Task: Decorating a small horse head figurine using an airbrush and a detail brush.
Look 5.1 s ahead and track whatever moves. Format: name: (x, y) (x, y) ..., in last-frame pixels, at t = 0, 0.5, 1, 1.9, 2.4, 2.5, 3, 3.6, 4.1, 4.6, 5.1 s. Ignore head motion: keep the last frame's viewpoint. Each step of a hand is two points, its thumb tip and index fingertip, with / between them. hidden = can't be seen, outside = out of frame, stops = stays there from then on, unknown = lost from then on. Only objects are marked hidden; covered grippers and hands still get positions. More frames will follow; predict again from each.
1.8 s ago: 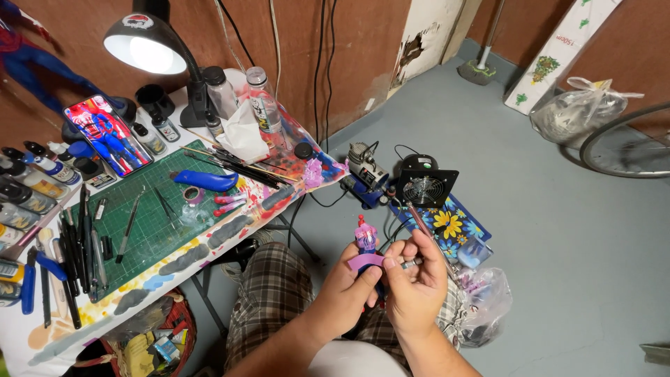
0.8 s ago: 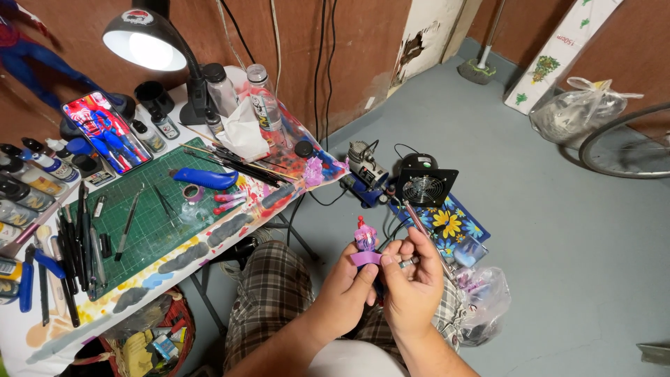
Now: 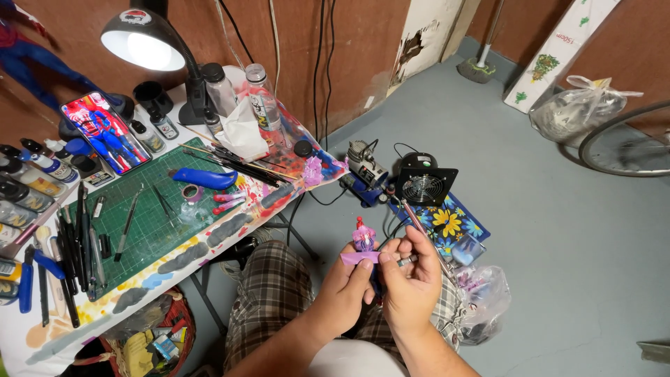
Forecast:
airbrush with pink handle and blue paint cup: (432, 245) (431, 244) (432, 243) (430, 239) (419, 232) (416, 231) (417, 227) (414, 225) (415, 225) (411, 223) (409, 223)
long strip of purple masking tape: (360, 257) (358, 257) (358, 258) (358, 260) (356, 256) (355, 256) (360, 254) (360, 253) (361, 252) (362, 253) (373, 260)
right hand: (384, 260)/(407, 232) (381, 261)/(406, 230) (380, 258)/(403, 229) (383, 250)/(403, 226) (376, 256)/(397, 225) (378, 257)/(397, 224) (380, 253)/(400, 220) stops

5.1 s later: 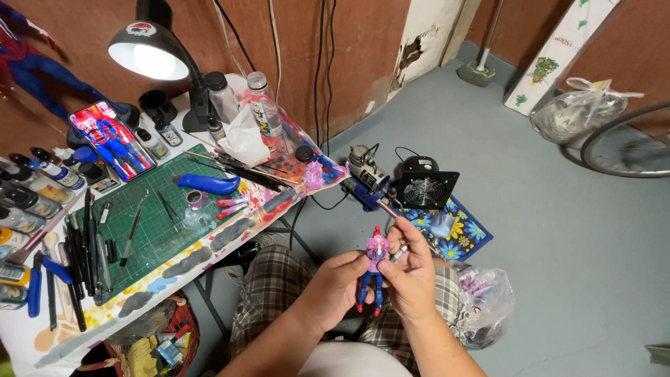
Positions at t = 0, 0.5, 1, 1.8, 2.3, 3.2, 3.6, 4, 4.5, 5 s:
small red and blue figurine with purple masking: (375, 266) (367, 267) (327, 264) (90, 243) (98, 249) stops
airbrush with pink handle and blue paint cup: (407, 226) (401, 224) (382, 223) (375, 233) (381, 231) (371, 243) (373, 248) (360, 256) stops
roll of purple masking tape: (195, 197) (195, 197) (195, 197) (195, 197) hidden hidden hidden (304, 272) (309, 273) (296, 270)
left hand: (366, 259)/(381, 264) (361, 260)/(379, 261) (345, 274)/(344, 257) (132, 238)/(127, 239) (186, 213)/(185, 206) (325, 262)/(322, 257) (313, 271)/(308, 271) (314, 284)/(305, 286) (317, 290)/(312, 287) (306, 284)/(299, 283)
right hand: (381, 266)/(400, 220) (378, 267)/(395, 221) (357, 262)/(371, 217) (347, 260)/(353, 223) (354, 258)/(358, 227) (345, 264)/(342, 263) (341, 278)/(345, 251) (339, 281)/(336, 273) (339, 280)/(334, 275) (334, 287)/(334, 254)

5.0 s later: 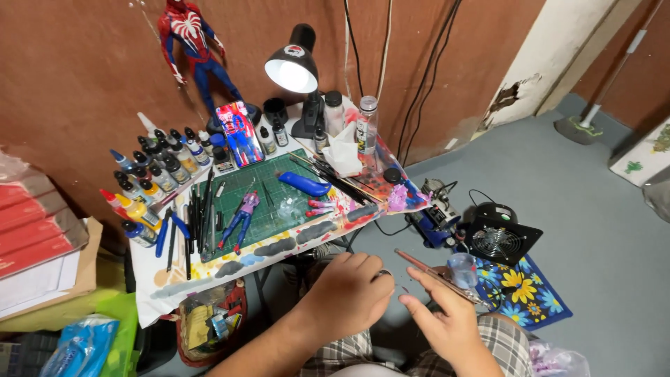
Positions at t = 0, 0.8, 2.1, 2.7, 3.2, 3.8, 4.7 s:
small red and blue figurine with purple masking: (243, 215) (243, 215) (270, 203) (423, 268) (435, 272) (436, 271) (440, 271)
airbrush with pink handle and blue paint cup: (438, 278) (441, 276) (478, 268) (468, 257) (475, 258) (476, 257) (482, 262)
roll of purple masking tape: (383, 276) hidden (292, 190) stops
small piece of purple masking tape: hidden hidden (442, 275) (434, 266) (442, 264) (441, 261) (436, 266)
left hand: (388, 292)/(383, 289) (300, 205)/(295, 205) (277, 214)/(267, 203) (413, 273)/(424, 260) (429, 279)/(439, 260) (430, 279)/(439, 256) (436, 280)/(446, 265)
right hand: (404, 304)/(410, 273) (411, 291)/(405, 280) (440, 280)/(441, 276) (444, 275)/(448, 262) (451, 270)/(471, 240) (449, 269)/(473, 239) (442, 272)/(475, 241)

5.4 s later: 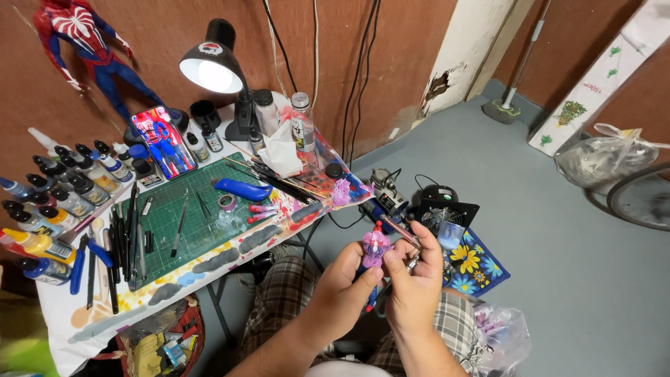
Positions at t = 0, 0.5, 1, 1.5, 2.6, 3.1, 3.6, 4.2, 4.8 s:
small red and blue figurine with purple masking: (374, 263) (372, 263) (372, 262) (188, 220) (188, 226) stops
airbrush with pink handle and blue paint cup: (419, 245) (416, 245) (413, 246) (431, 247) (396, 261) (397, 259) (394, 263) (385, 275) (415, 271)
roll of purple masking tape: (226, 201) (226, 201) (226, 201) (226, 201) hidden (348, 256) (338, 267) hidden hidden
small piece of purple masking tape: hidden hidden hidden hidden (355, 266) (364, 266) (365, 274) (370, 276) (376, 279)
left hand: (376, 274)/(385, 259) (371, 266)/(384, 259) (373, 265)/(385, 257) (198, 223)/(189, 220) (346, 280)/(349, 269) (359, 267)/(352, 264) (351, 276)/(347, 275) (330, 274)/(330, 275) (166, 215)/(158, 220)
right hand: (389, 257)/(413, 225) (388, 256)/(409, 228) (387, 258)/(404, 230) (409, 256)/(428, 231) (360, 277)/(384, 239) (375, 271)/(384, 245) (367, 285)/(380, 251) (363, 294)/(367, 271) (383, 289)/(403, 258)

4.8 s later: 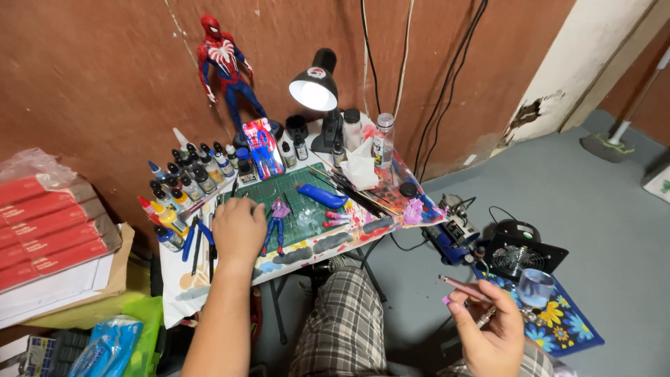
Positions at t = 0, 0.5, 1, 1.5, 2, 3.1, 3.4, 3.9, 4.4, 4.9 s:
small red and blue figurine with purple masking: (276, 220) (277, 217) (288, 220) (334, 252) (357, 299) (378, 320) stops
airbrush with pink handle and blue paint cup: (492, 299) (513, 294) (502, 288) (461, 271) (449, 273) (414, 273) (411, 272) stops
small piece of purple masking tape: (447, 299) (456, 296) (458, 298) (425, 288) (412, 294) (391, 315) hidden hidden hidden hidden
left hand: (260, 207)/(252, 210) (283, 224)/(267, 227) (285, 225)/(281, 222) (326, 259)/(328, 250) (345, 302)/(351, 298) (367, 319)/(372, 315) (368, 320)/(373, 317) stops
right hand: (453, 311)/(480, 283) (462, 310)/(503, 275) (462, 305)/(487, 270) (431, 295)/(449, 257) (423, 299)/(435, 260) (400, 317)/(394, 266) (396, 319)/(393, 267) (397, 324)/(395, 267) (393, 325)/(392, 267) (393, 326)/(390, 270)

